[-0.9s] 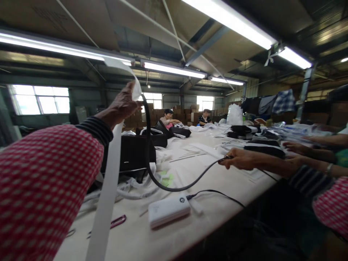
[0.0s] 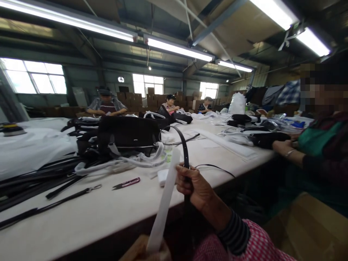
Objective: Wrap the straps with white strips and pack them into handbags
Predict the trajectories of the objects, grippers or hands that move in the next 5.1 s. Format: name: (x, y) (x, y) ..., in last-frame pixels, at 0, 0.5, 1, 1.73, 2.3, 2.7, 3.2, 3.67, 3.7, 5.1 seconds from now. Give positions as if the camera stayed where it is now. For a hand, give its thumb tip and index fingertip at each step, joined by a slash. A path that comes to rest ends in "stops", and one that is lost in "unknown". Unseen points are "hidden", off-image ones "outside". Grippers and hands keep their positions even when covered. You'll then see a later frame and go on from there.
white sleeve strip: (165, 203) (149, 223) (148, 222) (159, 219) (147, 257) outside (159, 260) (158, 255) (158, 255) outside
black strap with buckle: (186, 163) (190, 165) (177, 179) (171, 200) (159, 169) (159, 156) (169, 155) (173, 163) (172, 166) (177, 196)
right hand: (176, 170)/(181, 169) (175, 173)/(182, 172) (161, 189)/(167, 192) (154, 220)/(164, 225) (154, 146)/(151, 162) (157, 131)/(141, 153) (154, 134)/(151, 152) (164, 144)/(157, 161) (163, 147)/(156, 163) (169, 194)/(174, 192)

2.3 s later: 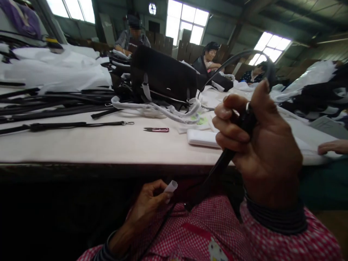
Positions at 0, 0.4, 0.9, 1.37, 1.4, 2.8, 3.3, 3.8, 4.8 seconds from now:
white sleeve strip: (170, 188) (176, 195) (184, 198) (186, 195) (187, 195) (172, 194) (178, 185) (169, 186) (185, 175)
black strap with buckle: (247, 116) (239, 99) (246, 105) (238, 120) (234, 124) (215, 158) (210, 158) (219, 158) (211, 163)
left hand: (173, 193)/(170, 198) (177, 200)/(175, 203) (187, 204)/(188, 204) (193, 192)/(192, 197) (193, 190)/(192, 196) (173, 195)/(173, 202) (182, 187)/(181, 189) (175, 189)/(173, 186) (193, 184)/(189, 177)
right hand: (260, 68)/(235, 100) (252, 50)/(220, 80) (255, 49)/(229, 88) (254, 81)/(221, 109) (249, 87)/(218, 112) (214, 154)/(218, 153) (210, 151)/(213, 150) (225, 154)/(225, 148) (220, 161)/(217, 153)

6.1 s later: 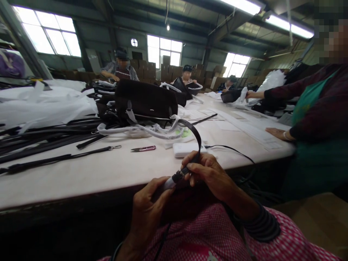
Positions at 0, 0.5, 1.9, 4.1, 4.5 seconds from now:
white sleeve strip: (167, 186) (168, 187) (166, 183) hidden (139, 191)
black strap with buckle: (185, 171) (182, 171) (180, 166) hidden (238, 126)
left hand: (173, 188)/(172, 181) (174, 182)/(180, 195) (175, 183)/(173, 179) unknown
right hand: (186, 165)/(183, 164) (179, 176)/(175, 172) (173, 168)/(176, 171) unknown

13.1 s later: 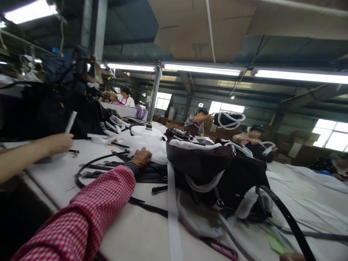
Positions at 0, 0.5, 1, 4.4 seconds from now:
black strap with buckle: hidden (308, 256) outside (184, 182)
white sleeve strip: (172, 196) (168, 196) (173, 199) (175, 183)
left hand: (155, 159)/(154, 155) (163, 194)/(152, 201) (165, 212)/(155, 214) unknown

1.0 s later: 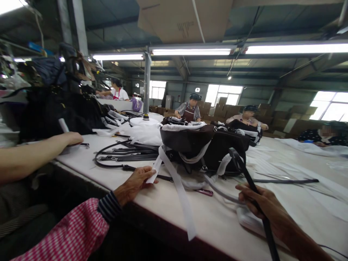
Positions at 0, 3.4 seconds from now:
black strap with buckle: (252, 186) (176, 156)
white sleeve strip: (170, 168) (170, 157)
right hand: (238, 184)/(237, 188) (178, 137)/(178, 143)

